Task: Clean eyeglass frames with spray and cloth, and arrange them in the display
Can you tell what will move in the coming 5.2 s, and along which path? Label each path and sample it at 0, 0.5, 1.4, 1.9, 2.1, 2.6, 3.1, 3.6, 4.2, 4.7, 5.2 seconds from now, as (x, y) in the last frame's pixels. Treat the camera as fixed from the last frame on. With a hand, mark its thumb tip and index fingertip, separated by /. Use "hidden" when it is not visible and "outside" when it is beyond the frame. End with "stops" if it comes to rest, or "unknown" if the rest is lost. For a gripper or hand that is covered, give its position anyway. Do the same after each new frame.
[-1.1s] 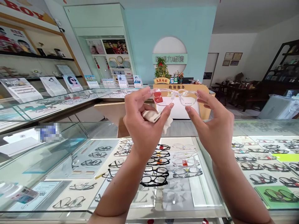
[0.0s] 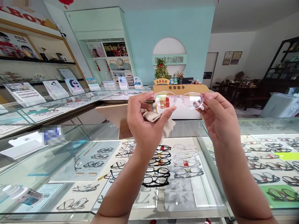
clear pink eyeglasses with red tag: (178, 100) (184, 94) (195, 110) (192, 191) (189, 185) (188, 182) stops
beige cleaning cloth: (159, 120) (164, 135) (170, 146) (162, 145) (160, 150) (150, 158) (146, 169) (152, 180) (153, 179) (151, 173) (156, 142)
clear gray eyeglasses: (188, 172) (188, 172) (188, 172) (188, 172) (188, 172) (188, 172) (187, 167) (187, 165) (189, 165) (188, 148) (175, 134)
left hand: (176, 108)/(154, 95) (169, 101)/(161, 101) (180, 113)/(177, 124) (168, 125)/(160, 135) (165, 131)/(157, 141) (158, 147)/(151, 157) (160, 150)/(153, 159) (158, 184)/(157, 175) (156, 182)/(157, 181) (169, 165)/(163, 166) (163, 127)/(159, 134)
right hand: (204, 94)/(204, 98) (205, 100)/(197, 97) (192, 120)/(192, 116) (198, 188)/(198, 193) (196, 185)/(196, 188) (195, 182)/(194, 185) (190, 165)/(189, 165) (192, 162)/(191, 164) (195, 164)/(195, 166) (190, 150)/(190, 149) (178, 138)/(175, 136)

